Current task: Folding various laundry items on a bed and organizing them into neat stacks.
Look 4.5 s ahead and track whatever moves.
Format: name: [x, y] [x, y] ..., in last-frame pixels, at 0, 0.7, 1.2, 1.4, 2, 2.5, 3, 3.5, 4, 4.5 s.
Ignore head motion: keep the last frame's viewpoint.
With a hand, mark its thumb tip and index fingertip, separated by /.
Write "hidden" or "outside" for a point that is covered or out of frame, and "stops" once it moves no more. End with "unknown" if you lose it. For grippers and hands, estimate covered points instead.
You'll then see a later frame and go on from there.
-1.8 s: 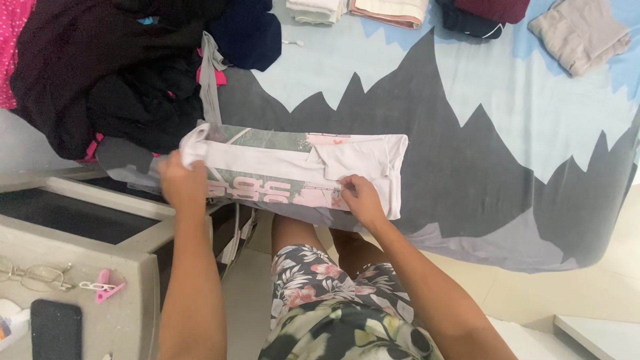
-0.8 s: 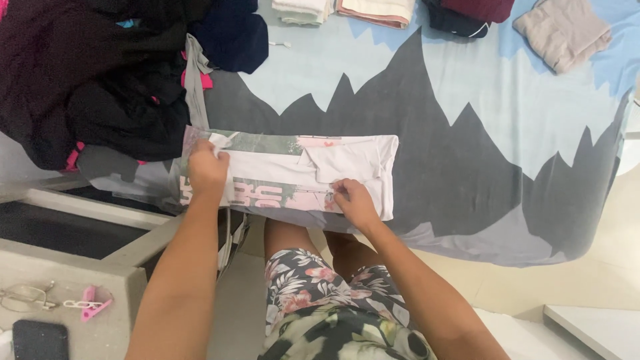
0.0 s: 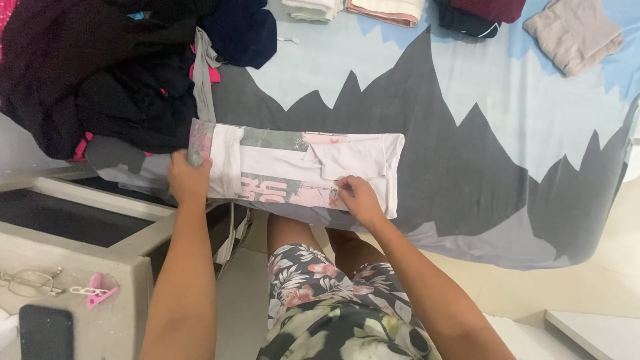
pale pink printed T-shirt: [298, 169] [323, 172] [324, 174] [327, 174] [331, 174] [354, 176] [354, 173] [352, 176] [370, 175] [377, 181]
left hand: [210, 161]/[185, 151] [277, 179]/[263, 158] [254, 174]/[241, 157] [260, 177]/[243, 164] [271, 179]/[258, 176] [326, 200]/[318, 174] [315, 189]/[312, 175] [315, 188]/[304, 176] [377, 207]/[368, 178] [382, 215]/[381, 185]
right hand: [340, 192]/[340, 184] [295, 200]/[294, 193] [299, 205]/[297, 189] [296, 206]/[292, 185] [300, 200]/[291, 188] [341, 167]/[319, 174] [341, 183]/[350, 174] [337, 217]/[359, 173] [392, 168]/[369, 168] [391, 177]/[403, 162]

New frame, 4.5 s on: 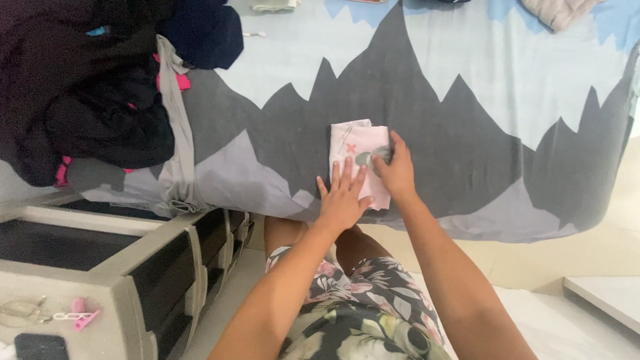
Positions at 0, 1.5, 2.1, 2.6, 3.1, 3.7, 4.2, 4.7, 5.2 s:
pale pink printed T-shirt: [360, 163] [339, 162] [338, 165] [337, 164] [353, 160] [460, 160] outside outside outside
left hand: [369, 197]/[364, 166] [302, 165]/[300, 169] [305, 181]/[303, 183] [310, 171]/[282, 165] [304, 166]/[305, 151] [331, 130]/[342, 106] [453, 97]/[461, 79] [517, 64]/[508, 72] [510, 63]/[504, 60]
right hand: [373, 156]/[386, 139] [366, 140]/[373, 144] [366, 152]/[371, 150] [358, 157]/[377, 137] [367, 158]/[363, 154] [406, 157]/[402, 141] [505, 139]/[485, 132] [583, 96]/[573, 92] [596, 52]/[595, 44]

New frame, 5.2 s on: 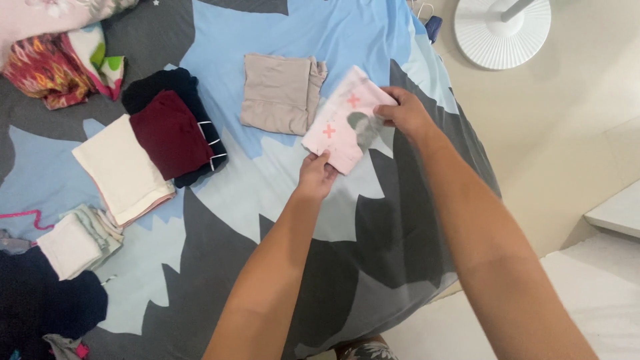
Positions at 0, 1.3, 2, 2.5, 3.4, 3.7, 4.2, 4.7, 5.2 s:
pale pink printed T-shirt: [349, 119] [329, 252] stops
gray button-up cardigan: [62, 348] [62, 348] [62, 348] [149, 359] outside outside outside outside outside
left hand: [328, 150]/[326, 145] [203, 341]/[213, 327] outside outside outside outside outside outside outside
right hand: [375, 112]/[376, 95] [269, 306]/[266, 297] outside/[222, 356] outside/[223, 359] outside outside [249, 319]/[233, 311] outside outside

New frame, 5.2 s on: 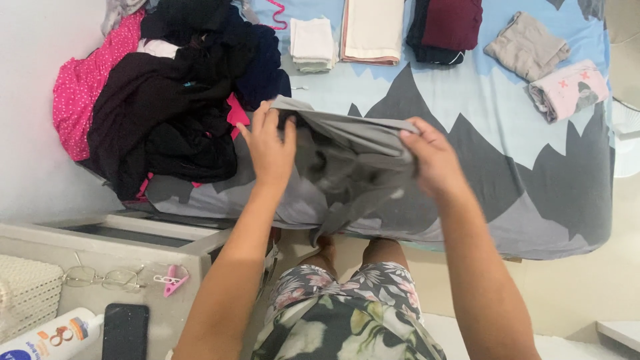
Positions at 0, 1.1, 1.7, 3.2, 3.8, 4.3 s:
gray button-up cardigan: [352, 160] [381, 155] [398, 166] [366, 128] [368, 135] [379, 125]
left hand: [291, 122]/[276, 107] [294, 137]/[295, 123] [312, 141]/[320, 143] [309, 123]/[298, 110] [271, 190]/[262, 181] [274, 160]/[269, 155]
right hand: [402, 132]/[398, 137] [469, 119]/[470, 114] [491, 120]/[486, 127] [435, 98]/[446, 81] [417, 202]/[422, 205] [497, 157]/[499, 155]

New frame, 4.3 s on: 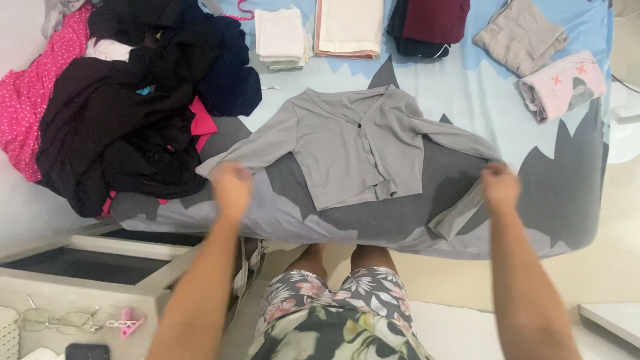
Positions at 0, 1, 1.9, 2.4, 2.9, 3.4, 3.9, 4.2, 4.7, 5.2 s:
gray button-up cardigan: [358, 145] [358, 143] [359, 145] [359, 148] [359, 148] [355, 152] [357, 166] stops
left hand: [246, 176]/[240, 170] [298, 197]/[300, 191] [301, 201]/[294, 192] [304, 203]/[298, 202] [280, 189]/[278, 184] [283, 191]/[279, 195] [294, 228]/[287, 223] [295, 219]/[292, 201] [319, 208]/[321, 201] [346, 226]/[348, 222]
right hand: [487, 168]/[490, 165] [405, 188]/[420, 177] [408, 185]/[416, 182] [407, 189]/[414, 184] [440, 177]/[447, 175] [429, 185]/[435, 181] [427, 222]/[429, 209] [402, 219]/[408, 198] [377, 219]/[377, 205] [368, 239]/[370, 230]

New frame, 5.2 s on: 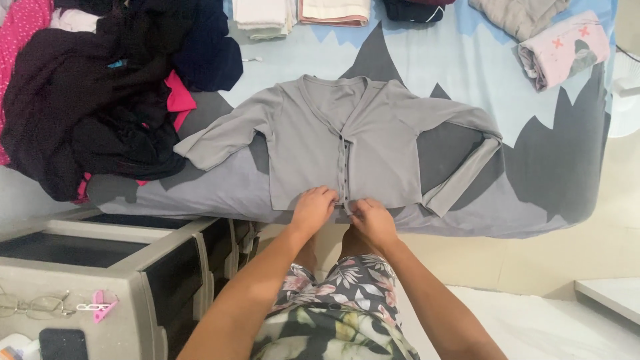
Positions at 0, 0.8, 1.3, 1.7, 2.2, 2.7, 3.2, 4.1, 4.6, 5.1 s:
gray button-up cardigan: [344, 140] [335, 130] [331, 135] stops
left hand: [332, 204]/[334, 200] [331, 135]/[329, 135] [328, 134]/[326, 138] [328, 136]/[328, 143] [327, 138]/[331, 143] [330, 137]/[334, 142] [320, 140]/[321, 144] [323, 129]/[321, 127] stops
right hand: [355, 217]/[357, 208] [340, 133]/[337, 119] [332, 132]/[335, 129] [335, 128]/[338, 126] [334, 131]/[333, 129] [335, 129]/[335, 129] [328, 120]/[326, 119] stops

